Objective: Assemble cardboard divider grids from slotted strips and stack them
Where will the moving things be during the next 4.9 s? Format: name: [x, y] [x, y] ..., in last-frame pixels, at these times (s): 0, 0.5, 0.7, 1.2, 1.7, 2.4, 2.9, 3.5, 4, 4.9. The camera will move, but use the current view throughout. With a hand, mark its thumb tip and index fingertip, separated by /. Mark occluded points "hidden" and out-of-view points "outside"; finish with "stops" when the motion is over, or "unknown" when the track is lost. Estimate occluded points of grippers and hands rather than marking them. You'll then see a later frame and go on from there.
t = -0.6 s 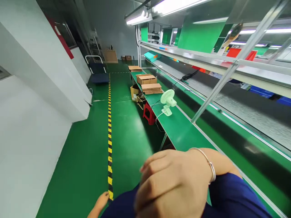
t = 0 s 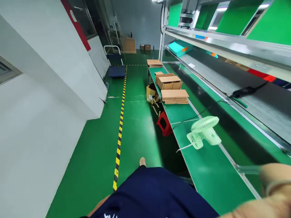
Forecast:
cardboard strip with three slots: [170, 79] [170, 79] [170, 79] [170, 79] [167, 80] [167, 73] stops

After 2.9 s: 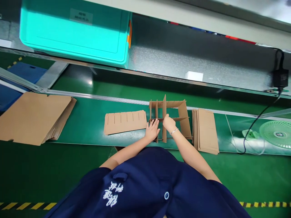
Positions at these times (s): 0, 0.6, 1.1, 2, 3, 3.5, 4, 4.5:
left hand: [159, 129]/[159, 121] [159, 130]/[160, 121] [159, 130]/[160, 121] [159, 130]/[160, 121] [162, 142]/[161, 143] [135, 130]/[135, 122] [125, 131]/[127, 124] [124, 136]/[127, 130]
right hand: [166, 121]/[166, 118] [166, 118]/[167, 119] [169, 119]/[170, 119] [166, 122]/[167, 120] [162, 117]/[165, 109] [159, 117]/[161, 110] [157, 125]/[156, 118] [154, 130]/[152, 123]

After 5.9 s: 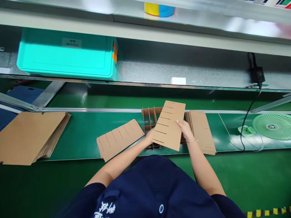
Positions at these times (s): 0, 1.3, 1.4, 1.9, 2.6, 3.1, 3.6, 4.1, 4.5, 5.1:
cardboard strip with many slots: [169, 125] [118, 136] stops
cardboard strip with three slots: [202, 131] [202, 130] [205, 127] [170, 120] [167, 121] [163, 123] stops
cardboard strip with three slots: hidden hidden [199, 131] [199, 131] [199, 131] [199, 131] [199, 131] [199, 131] [199, 131] [204, 131]
left hand: [159, 128]/[152, 129] [113, 137]/[106, 134] [118, 134]/[112, 130] [159, 132]/[159, 124] unknown
right hand: [176, 121]/[175, 119] [198, 140]/[201, 138] [207, 139]/[209, 137] [178, 128]/[179, 127] [173, 127]/[173, 125] [167, 131]/[169, 128] [164, 125]/[166, 124] [164, 126]/[165, 125] [161, 123]/[164, 120] [184, 125]/[191, 121]

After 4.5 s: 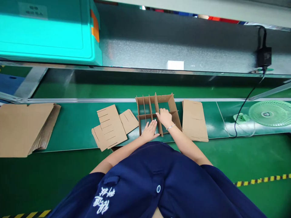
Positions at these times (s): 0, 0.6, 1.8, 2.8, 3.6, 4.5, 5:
cardboard strip with three slots: [195, 121] [200, 120] [173, 111] [168, 112] [163, 111] stops
left hand: [159, 134]/[157, 122] [158, 134]/[156, 122] [161, 122]/[161, 114] stops
right hand: [156, 113]/[159, 110] [180, 114]/[187, 110] [177, 109]/[179, 102] [170, 113]/[172, 102] [165, 115]/[167, 105] [168, 114]/[170, 105] [168, 114]/[170, 104]

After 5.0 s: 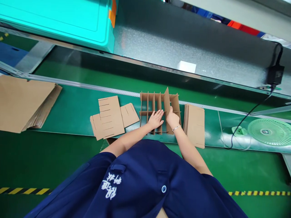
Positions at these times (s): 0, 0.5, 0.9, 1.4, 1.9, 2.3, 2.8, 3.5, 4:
right hand: [170, 115]/[174, 106] [171, 111]/[176, 102] [170, 111]/[173, 102] [169, 112]/[172, 103] [168, 111]/[170, 105] [170, 110]/[172, 106] [168, 109]/[172, 102] [167, 119]/[170, 112] [170, 126]/[170, 122]

